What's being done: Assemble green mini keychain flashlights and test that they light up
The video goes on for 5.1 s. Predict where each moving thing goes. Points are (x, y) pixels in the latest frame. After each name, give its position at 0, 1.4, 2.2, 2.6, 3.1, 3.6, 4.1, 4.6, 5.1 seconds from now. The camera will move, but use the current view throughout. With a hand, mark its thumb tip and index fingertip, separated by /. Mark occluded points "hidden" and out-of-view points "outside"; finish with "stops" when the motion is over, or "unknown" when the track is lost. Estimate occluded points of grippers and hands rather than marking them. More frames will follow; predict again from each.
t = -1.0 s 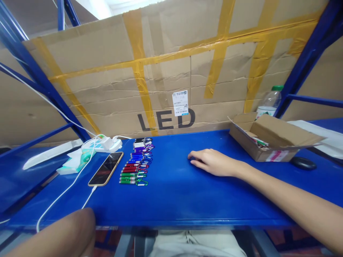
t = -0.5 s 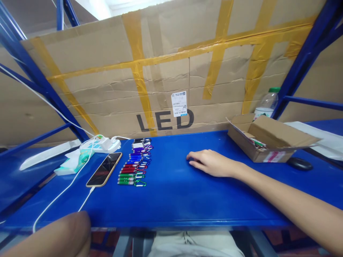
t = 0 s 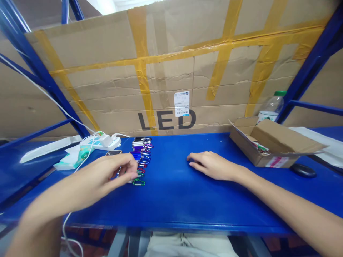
bunch of green keychain flashlights: (135, 180) (135, 180) (126, 178) (125, 179) (125, 179) (166, 180) (182, 156) (181, 157) (181, 158)
left hand: (134, 174)/(131, 176) (131, 177)/(130, 172) (129, 182)/(129, 173) (125, 181)/(129, 173) (125, 184)/(127, 174) (166, 185)/(169, 177) (180, 160)/(183, 151) (180, 161)/(183, 155) (181, 162)/(182, 154)
right hand: (191, 164)/(189, 165) (191, 162)/(187, 162) (190, 163)/(187, 163) (190, 163)/(186, 162) (190, 162)/(186, 162) (193, 159)/(191, 159) (197, 153)/(195, 155) (198, 158)/(200, 159) (193, 158)/(190, 160)

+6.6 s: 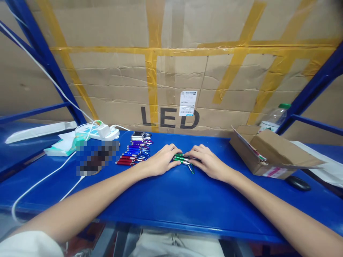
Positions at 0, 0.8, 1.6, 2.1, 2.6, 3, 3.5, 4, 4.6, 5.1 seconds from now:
left hand: (180, 162)/(183, 155) (181, 162)/(182, 156) (178, 160)/(177, 153) stops
right hand: (188, 159)/(184, 159) (190, 162)/(187, 151) (193, 161)/(189, 156) (194, 160)/(191, 157) (194, 160)/(190, 157) (196, 159)/(194, 157) (197, 158)/(195, 158) (196, 158)/(194, 159) (194, 160)/(191, 157) (194, 159)/(193, 159)

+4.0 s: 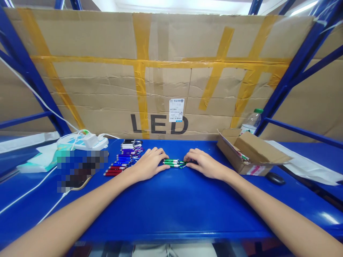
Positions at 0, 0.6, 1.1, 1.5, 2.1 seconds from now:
left hand: (171, 166)/(169, 160) (170, 166)/(168, 161) (169, 167)/(168, 160) (169, 167)/(169, 160) (172, 172)/(171, 168)

